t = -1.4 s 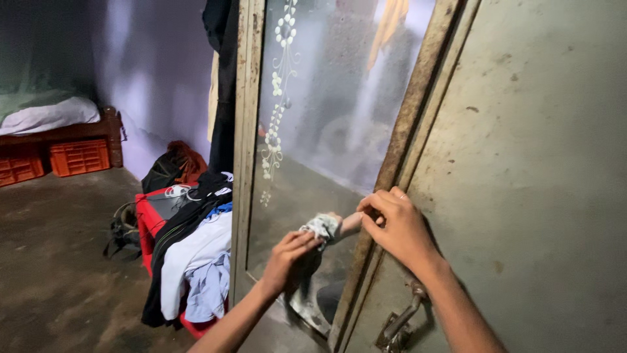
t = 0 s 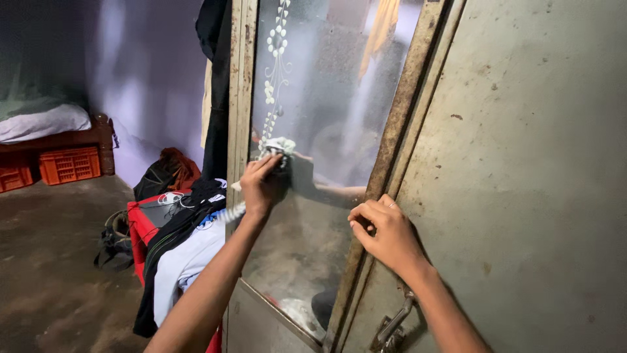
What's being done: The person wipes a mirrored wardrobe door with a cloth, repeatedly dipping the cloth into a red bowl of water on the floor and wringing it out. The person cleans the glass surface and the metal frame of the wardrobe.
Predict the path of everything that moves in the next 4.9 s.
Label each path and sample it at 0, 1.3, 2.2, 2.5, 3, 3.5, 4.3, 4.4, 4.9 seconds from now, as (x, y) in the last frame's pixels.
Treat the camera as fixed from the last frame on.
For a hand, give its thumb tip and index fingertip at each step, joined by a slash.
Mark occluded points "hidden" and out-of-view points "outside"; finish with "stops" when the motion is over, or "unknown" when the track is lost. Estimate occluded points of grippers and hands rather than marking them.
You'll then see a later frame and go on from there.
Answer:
blue and white checked cloth: (274, 153) (313, 287) (374, 198) (356, 288) (347, 244) (324, 319) (302, 304) (302, 294) (355, 168)
left hand: (278, 173)/(278, 156) (305, 280)/(302, 265) (296, 265)/(297, 257) (293, 272)/(294, 269) (293, 278)/(295, 273) (290, 296)/(291, 279) (279, 295)/(272, 283) (290, 304)/(289, 292) (266, 274)/(273, 267)
right hand: (353, 222)/(355, 220) (322, 281)/(330, 264) (373, 179)/(371, 173) (354, 279)/(340, 270) (349, 257)/(342, 231) (326, 305)/(325, 285) (315, 311)/(315, 287) (304, 310)/(311, 278) (352, 196)/(338, 162)

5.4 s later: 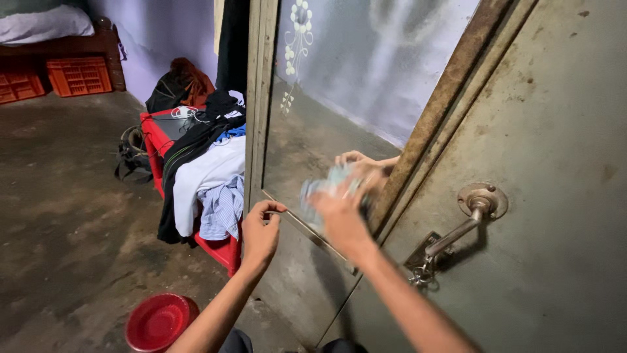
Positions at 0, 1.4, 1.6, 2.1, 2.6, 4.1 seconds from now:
blue and white checked cloth: (321, 199) (318, 222) (351, 116) (304, 202) (327, 45) (278, 159)
left hand: (275, 215)/(282, 210) (272, 222)/(277, 218) (274, 220)/(276, 218) (261, 220)/(264, 215) (253, 224)/(255, 218) (249, 223)/(251, 220)
right hand: (319, 206)/(306, 202) (324, 233)/(309, 227) (352, 132)/(345, 110) (303, 222)/(293, 212) (328, 73)/(308, 36) (273, 181)/(260, 162)

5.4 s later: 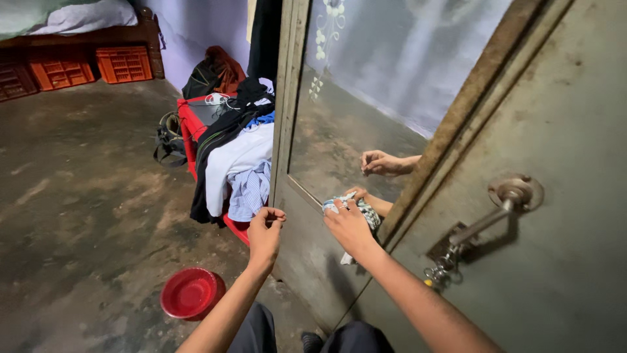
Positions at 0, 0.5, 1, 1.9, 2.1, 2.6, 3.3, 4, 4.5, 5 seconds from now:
blue and white checked cloth: (338, 208) (357, 256) (342, 243) (329, 239) (321, 235) (282, 173) (301, 188) (340, 206) (310, 187) (365, 228)
left hand: (278, 219)/(281, 215) (286, 228)/(290, 207) (319, 225)/(312, 210) (341, 255)/(315, 231) (330, 248)/(308, 218) (288, 175)/(272, 167) (305, 196)/(296, 182) (343, 219)/(335, 203) (314, 196)/(302, 183) (363, 236)/(359, 220)
right hand: (333, 224)/(330, 218) (356, 238)/(353, 232) (361, 240)/(345, 236) (336, 243)/(333, 239) (341, 233)/(332, 231) (345, 240)/(340, 230) (347, 246)/(342, 241) (352, 245)/(347, 238) (360, 241)/(354, 241) (372, 244)/(372, 244)

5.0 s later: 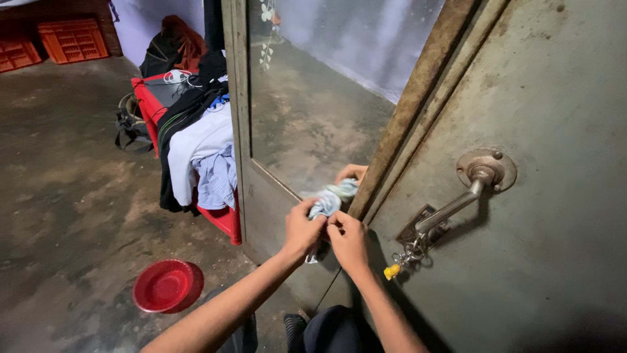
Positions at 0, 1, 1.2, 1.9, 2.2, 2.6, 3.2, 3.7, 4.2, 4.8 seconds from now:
blue and white checked cloth: (323, 208) (252, 158) (268, 173) (257, 157) (263, 143) (325, 205) (317, 159) (317, 201) (299, 226) (331, 248)
left hand: (321, 216)/(318, 200) (257, 164)/(243, 147) (278, 180)/(266, 165) (259, 166)/(248, 153) (270, 151)/(253, 133) (327, 219)/(328, 194) (339, 181)/(355, 146) (331, 231)/(349, 203) (304, 240)/(310, 222) (329, 247)/(332, 228)
right hand: (330, 223)/(330, 224) (336, 226)/(331, 227) (335, 229)/(330, 228) (333, 231)/(326, 230) (331, 233)/(323, 232) (334, 237)/(330, 233) (337, 237)/(332, 237) (339, 245)/(333, 244) (341, 249)/(335, 247) (347, 250)/(344, 249)

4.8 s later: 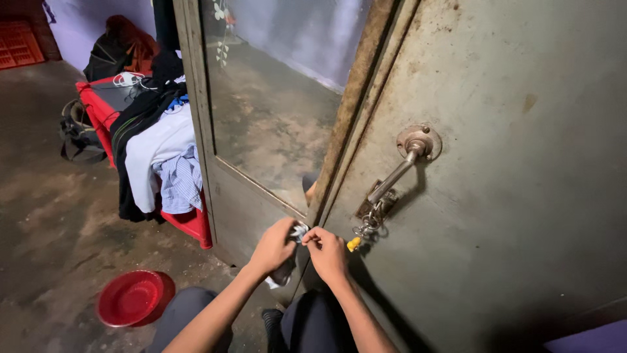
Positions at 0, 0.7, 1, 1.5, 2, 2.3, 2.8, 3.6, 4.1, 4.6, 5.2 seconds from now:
blue and white checked cloth: (294, 239) (256, 265) (222, 271) (142, 314) (141, 312) (151, 317) (170, 330) (145, 321) (148, 313) (150, 314) (154, 311)
left hand: (293, 239)/(295, 220) (235, 236)/(250, 234) (196, 260)/(209, 265) (90, 308)/(105, 304) (89, 325)/(98, 324) (103, 327)/(101, 324) (157, 322)/(161, 325) (142, 317)/(137, 314) (146, 321)/(136, 316) (153, 320)/(146, 310) (140, 300)/(136, 290)
right hand: (310, 239)/(307, 238) (256, 252)/(258, 248) (231, 255)/(233, 252) (148, 318)/(158, 288) (153, 307)/(159, 301) (163, 309)/(163, 299) (162, 304)/(157, 309) (149, 304)/(155, 295) (163, 310)/(164, 303) (156, 303)/(153, 300) (166, 293)/(163, 293)

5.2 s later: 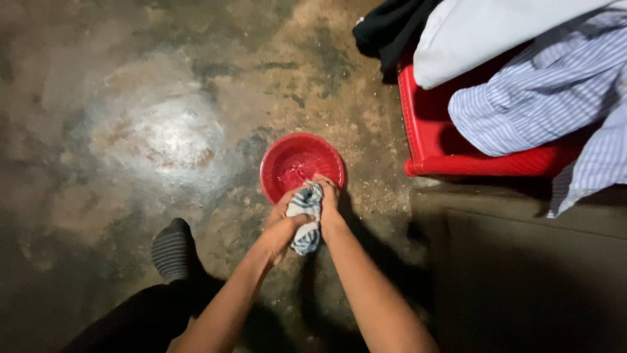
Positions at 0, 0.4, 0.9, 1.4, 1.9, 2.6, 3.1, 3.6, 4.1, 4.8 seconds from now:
blue and white checked cloth: (306, 214) (315, 219) (311, 223) (307, 220) (299, 215) (283, 208) (284, 205) (488, 254) hidden hidden
left hand: (312, 220)/(310, 188) (318, 224)/(318, 189) (314, 227)/(310, 192) (309, 223)/(313, 194) (302, 216)/(310, 188) (284, 206)/(294, 176) (274, 221)/(301, 168) outside/(503, 105) unknown
right hand: (321, 179)/(317, 175) (330, 176)/(317, 177) (311, 175)/(303, 171) (308, 159)/(301, 162) (316, 155)/(312, 165) (324, 145)/(314, 151) (323, 162)/(307, 161) outside unknown

